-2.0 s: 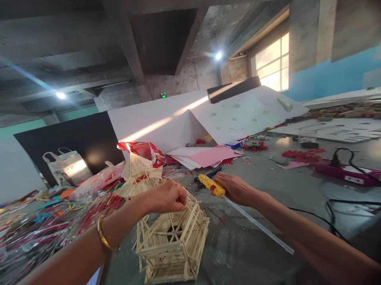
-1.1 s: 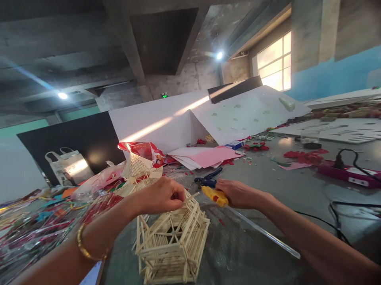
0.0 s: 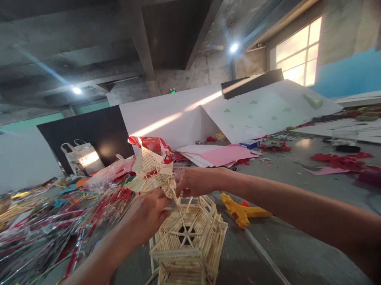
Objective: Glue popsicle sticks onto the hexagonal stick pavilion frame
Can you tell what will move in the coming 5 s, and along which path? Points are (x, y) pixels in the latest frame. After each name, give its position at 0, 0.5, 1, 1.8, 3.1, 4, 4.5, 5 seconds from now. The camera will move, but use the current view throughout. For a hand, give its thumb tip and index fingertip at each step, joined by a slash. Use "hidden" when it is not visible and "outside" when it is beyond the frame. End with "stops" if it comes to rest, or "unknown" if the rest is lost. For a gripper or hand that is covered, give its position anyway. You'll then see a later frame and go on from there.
left hand: (167, 209)/(173, 209) (174, 208)/(178, 211) (172, 208)/(176, 213) (173, 209)/(175, 215) (177, 211)/(184, 207) (178, 210)/(181, 209) (179, 205)/(179, 209) (178, 206)/(178, 208)
right hand: (184, 195)/(180, 200) (184, 206)/(178, 206) (182, 204)/(178, 206) (182, 201)/(178, 204) (182, 200)/(181, 203) (188, 212)/(190, 207) (186, 205)/(191, 206) (184, 206)/(188, 206)

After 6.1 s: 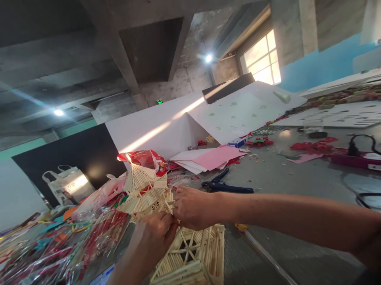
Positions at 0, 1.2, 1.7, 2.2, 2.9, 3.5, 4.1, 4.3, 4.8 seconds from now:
left hand: (173, 222)/(174, 227) (170, 238)/(170, 247) (167, 235)/(168, 244) (168, 234)/(171, 226) (171, 227)/(174, 222) (172, 226)/(175, 221) (173, 225)/(175, 216) stops

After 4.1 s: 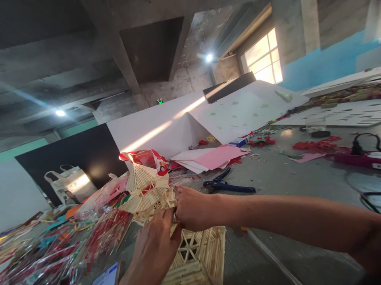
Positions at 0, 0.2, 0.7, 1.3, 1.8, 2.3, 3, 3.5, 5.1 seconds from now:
left hand: (176, 224)/(178, 215) (175, 225)/(177, 215) (174, 225)/(178, 215) (175, 222)/(177, 215) (176, 222)/(178, 216) (176, 223)/(178, 216) (175, 223)/(178, 213) (174, 224)/(178, 214) (142, 259)/(141, 260)
right hand: (182, 218)/(186, 221) (181, 216)/(185, 221) (183, 217)/(185, 220) (182, 217)/(187, 220) (183, 216)/(187, 220) (185, 215)/(188, 220) (187, 214)/(191, 220) (187, 214)/(189, 220) (258, 215)/(249, 213)

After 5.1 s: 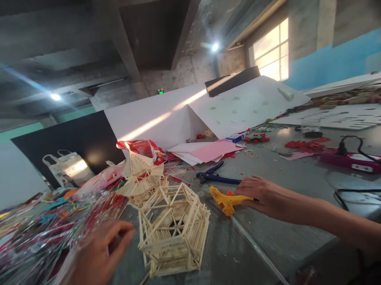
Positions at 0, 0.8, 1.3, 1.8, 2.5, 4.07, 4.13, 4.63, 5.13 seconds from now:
thin wooden stick: (144, 279) outside (170, 188) (193, 192) (196, 195) (195, 194) hidden hidden hidden
left hand: (134, 232)/(133, 233) (109, 284)/outside (173, 189)/(170, 192) (189, 196)/(191, 198) (187, 197)/(192, 201) (185, 197)/(189, 204) (184, 198)/(188, 204) stops

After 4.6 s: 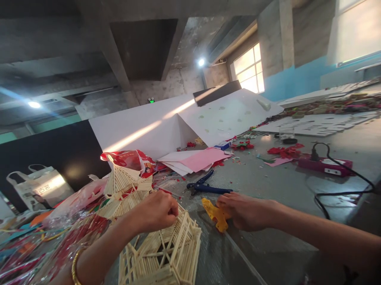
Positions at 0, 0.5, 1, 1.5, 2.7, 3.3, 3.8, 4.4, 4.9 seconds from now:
dark blue cutting pliers: (204, 186) (204, 186) (204, 186) (204, 186) hidden (198, 175) (201, 177) (201, 176) (192, 163)
thin wooden stick: hidden hidden hidden hidden (167, 191) (167, 180) (180, 177) (178, 176) (172, 162)
left hand: (169, 217)/(175, 224) (169, 216)/(175, 224) (170, 215)/(176, 223) (170, 216)/(175, 224) (170, 192)/(170, 193) (169, 180)/(168, 181) (178, 183)/(180, 184) (177, 182)/(178, 183) (171, 167)/(172, 167)

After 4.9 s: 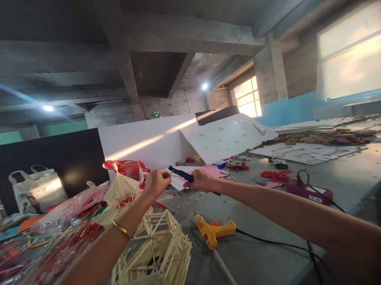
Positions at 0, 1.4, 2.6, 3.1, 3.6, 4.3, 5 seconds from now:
dark blue cutting pliers: (188, 177) (180, 198) (190, 198) stops
thin wooden stick: (170, 175) (153, 217) (176, 220) (175, 222) (174, 221) stops
left hand: (169, 179)/(170, 180) (150, 222)/(151, 224) (172, 223)/(174, 225) (172, 225)/(175, 226) (170, 225)/(172, 227) (169, 226)/(172, 230) (168, 226)/(172, 231)
right hand: (184, 188)/(194, 187) (182, 202)/(190, 201) (220, 238)/(210, 229) (220, 236)/(211, 233) (222, 236)/(215, 234) (223, 237)/(214, 233) (222, 234)/(214, 233)

